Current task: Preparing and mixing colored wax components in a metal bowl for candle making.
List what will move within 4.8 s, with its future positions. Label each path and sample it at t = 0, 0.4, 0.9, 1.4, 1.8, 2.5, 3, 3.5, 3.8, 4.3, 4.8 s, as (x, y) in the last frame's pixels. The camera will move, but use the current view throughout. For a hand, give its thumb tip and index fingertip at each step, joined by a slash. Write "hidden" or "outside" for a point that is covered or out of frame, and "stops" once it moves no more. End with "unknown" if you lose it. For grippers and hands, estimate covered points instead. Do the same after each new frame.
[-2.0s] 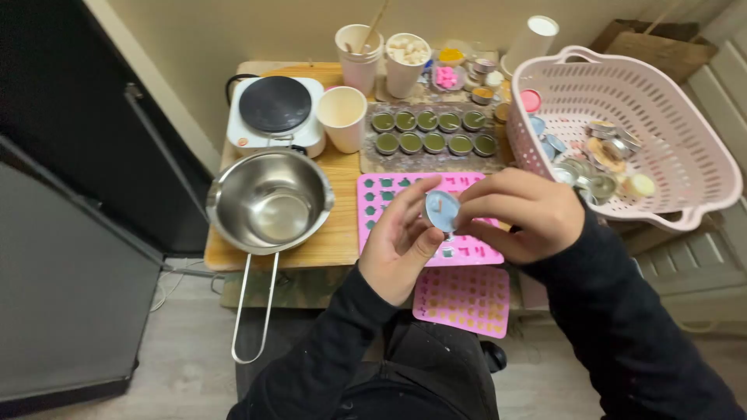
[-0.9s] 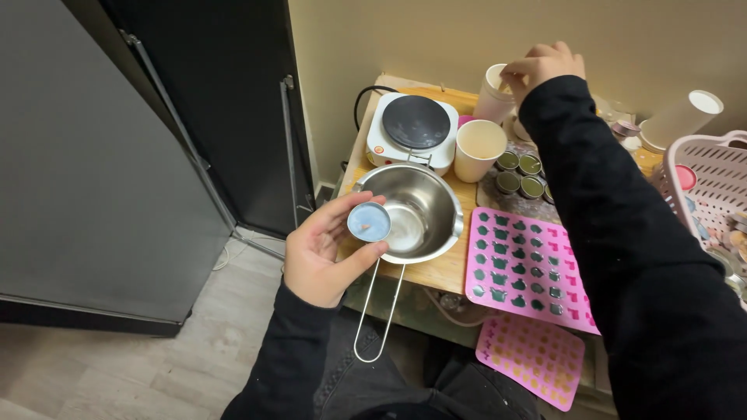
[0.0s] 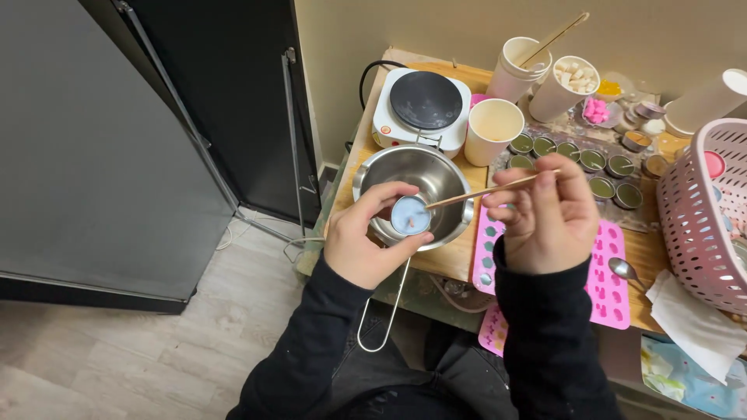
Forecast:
blue tealight candle in metal tin: (411, 216) (406, 216) (396, 212) (400, 210) (404, 211) (404, 208) (400, 200) (400, 200) (403, 202) (405, 199) (406, 196)
flat wooden craft stick: (490, 190) (440, 219) (440, 220) (430, 232) (429, 230) (426, 223) (421, 219) (419, 214) (420, 212) (420, 206) (424, 199)
left hand: (427, 236)/(411, 188) (421, 231)/(411, 188) (412, 228)/(411, 197) (419, 220)/(417, 204) (422, 217)/(418, 202) (422, 217)/(418, 202) (420, 208)/(413, 192) (414, 205)/(411, 192) (418, 212)/(412, 195) (418, 209)/(413, 196) (420, 205)/(403, 188)
right hand: (545, 175)/(540, 160) (475, 221)/(480, 202) (461, 240)/(459, 225) (452, 249)/(452, 235) (445, 249)/(442, 239) (438, 238)/(437, 233) (431, 232)/(430, 221) (429, 227)/(429, 218) (428, 227)/(431, 215) (425, 218)/(428, 215) (430, 211)/(433, 209)

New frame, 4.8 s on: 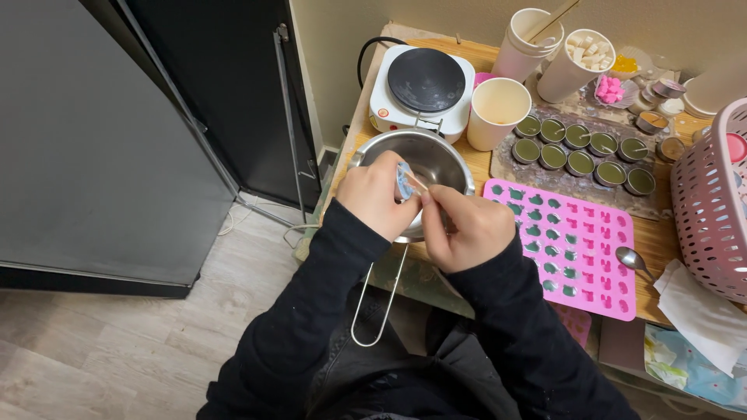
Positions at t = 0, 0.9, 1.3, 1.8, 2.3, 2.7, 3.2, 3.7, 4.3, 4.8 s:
blue tealight candle in metal tin: (403, 181) (403, 175) (406, 173) (405, 178) (401, 166) (402, 165) (409, 176) (408, 178) (410, 179) (417, 178)
flat wooden craft stick: (420, 186) (433, 182) (434, 178) (427, 182) (434, 175) (443, 170) (428, 172) (427, 177) (438, 176) (434, 192)
left hand: (418, 191)/(400, 172) (423, 203)/(415, 167) (428, 196)/(419, 166) (418, 202)/(420, 178) (405, 183)/(405, 161) (416, 189)/(413, 160) (420, 199)/(419, 172) (420, 197)/(417, 173) (419, 194)/(418, 167) (412, 188)/(419, 163)
right hand: (428, 198)/(430, 195) (448, 193)/(448, 191) (451, 189)/(447, 188) (442, 186)/(434, 193) (454, 183)/(448, 188) (467, 186)/(462, 171) (457, 191)/(445, 174) (458, 192)/(448, 178) (461, 189)/(454, 178) (461, 194)/(455, 187)

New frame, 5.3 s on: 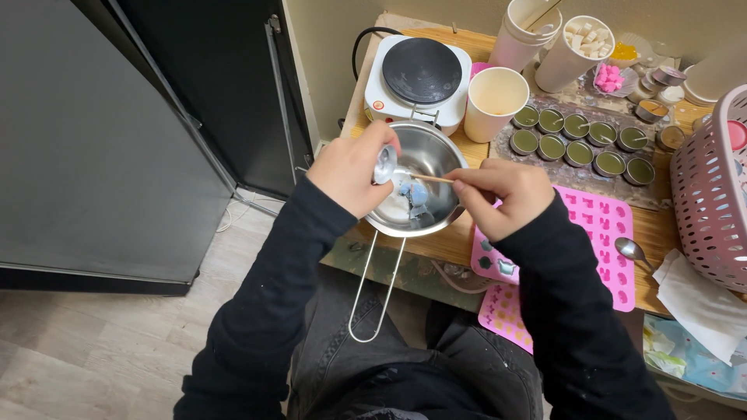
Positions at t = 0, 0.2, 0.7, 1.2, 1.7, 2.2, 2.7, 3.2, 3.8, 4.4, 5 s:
blue tealight candle in metal tin: (384, 163) (373, 165) (372, 168) (370, 168) (377, 171) (416, 181) (433, 201) (658, 184) outside outside outside
flat wooden craft stick: (437, 180) (427, 183) (411, 182) (429, 187) (438, 184) (479, 154) (492, 190) (686, 179) outside outside outside
left hand: (389, 177)/(390, 146) (384, 177)/(381, 147) (386, 181)/(381, 151) (385, 181)/(378, 152) (393, 184)/(385, 152) (445, 209)/(423, 154) (464, 231)/(435, 172) (436, 258)/(423, 183) (397, 261)/(386, 200) (398, 256)/(384, 194) (394, 250)/(382, 190)
right hand: (462, 187)/(455, 178) (451, 193)/(442, 180) (426, 190)/(424, 182) (447, 197)/(443, 185) (455, 190)/(454, 183) (495, 181)/(491, 202) (454, 192)/(454, 188) (657, 190)/(653, 178) outside (737, 184)/outside (726, 174)/outside

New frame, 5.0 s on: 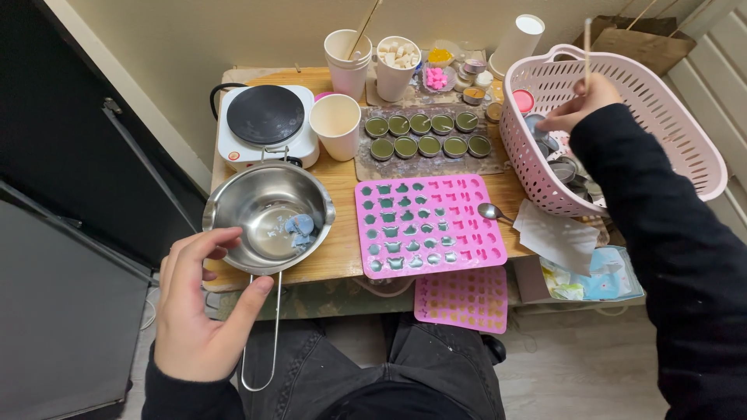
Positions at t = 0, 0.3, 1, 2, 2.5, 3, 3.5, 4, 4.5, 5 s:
flat wooden craft stick: (587, 58) (618, 38) (327, 131) (298, 228) (291, 229) (284, 224) (282, 222) (279, 224) (287, 218) (281, 216)
blue tealight candle in metal tin: (536, 124) (526, 100) (254, 228) (244, 221) (246, 222) (249, 218) (250, 214) (244, 214) (248, 213) (250, 208)
left hand: (268, 281)/(235, 233) (281, 252)/(251, 208) (312, 236)/(291, 198) (286, 220)/(277, 207) (288, 223)/(278, 209) (290, 220)/(279, 206) (291, 217)/(277, 205) (281, 216)/(271, 203) (286, 215)/(274, 198) (290, 206)/(270, 188)
right hand: (543, 124)/(576, 95) (548, 97)/(594, 75) (301, 212)/(327, 174) (319, 240)/(318, 238) (309, 239)/(310, 237) (297, 235)/(300, 230) (295, 231)/(295, 227) (293, 232)/(290, 224) (301, 226)/(298, 219) (295, 227)/(297, 219)

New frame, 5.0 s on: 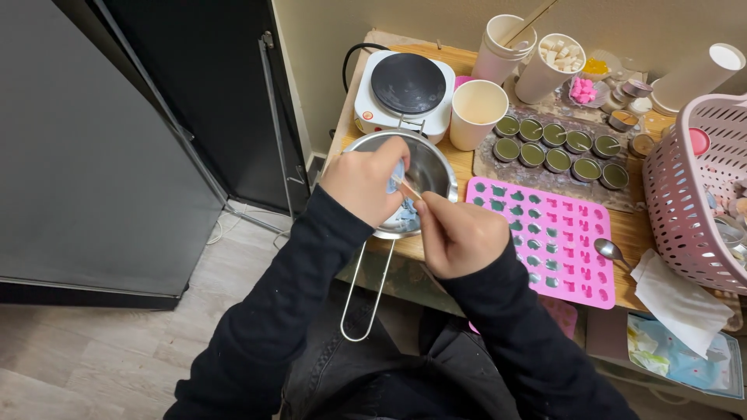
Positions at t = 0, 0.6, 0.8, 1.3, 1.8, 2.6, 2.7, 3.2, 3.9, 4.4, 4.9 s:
flat wooden craft stick: (411, 192) (403, 192) (404, 193) (404, 186) (412, 183) (412, 182) (418, 181) (416, 185) (412, 182) (427, 187) (424, 175)
blue tealight candle in metal tin: (394, 176) (391, 176) (391, 177) (394, 181) (394, 179) (394, 176) (388, 175) (391, 181) (395, 170) (379, 160) (391, 170)
left hand: (411, 184)/(400, 160) (403, 183)/(395, 169) (402, 185)/(395, 171) (405, 190)/(396, 177) (398, 193)/(388, 175) (382, 187)/(393, 168) (390, 189)/(397, 164) (404, 196)/(406, 174) (408, 194)/(406, 176) (391, 178)/(386, 147) (409, 193)/(404, 165)
right hand: (421, 208)/(425, 200) (410, 207)/(417, 198) (411, 204)/(416, 196) (406, 200)/(414, 201) (421, 195)/(429, 206) (430, 187)/(437, 197) (435, 188)/(439, 192) (434, 194)/(435, 196) (421, 184)/(419, 198) (438, 194)/(443, 193) (442, 192)/(442, 176)

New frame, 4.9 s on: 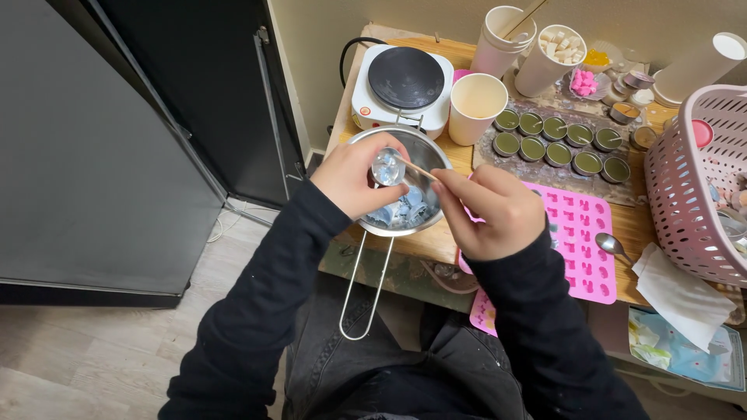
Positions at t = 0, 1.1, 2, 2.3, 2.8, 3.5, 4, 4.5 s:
flat wooden craft stick: (421, 171) (416, 185) (417, 181) (419, 180) (420, 175) (418, 175) (419, 177) (419, 191)
blue tealight candle in metal tin: (389, 167) (397, 178) (398, 181) (398, 180) (396, 176) (396, 177) (399, 175) (402, 172)
right hand: (439, 189)/(439, 173) (438, 203)/(434, 187) (451, 198)/(439, 184) (446, 195)/(438, 183) (448, 190)/(441, 177) (449, 195)/(437, 181) (451, 198)/(438, 185) (439, 205)/(434, 194)

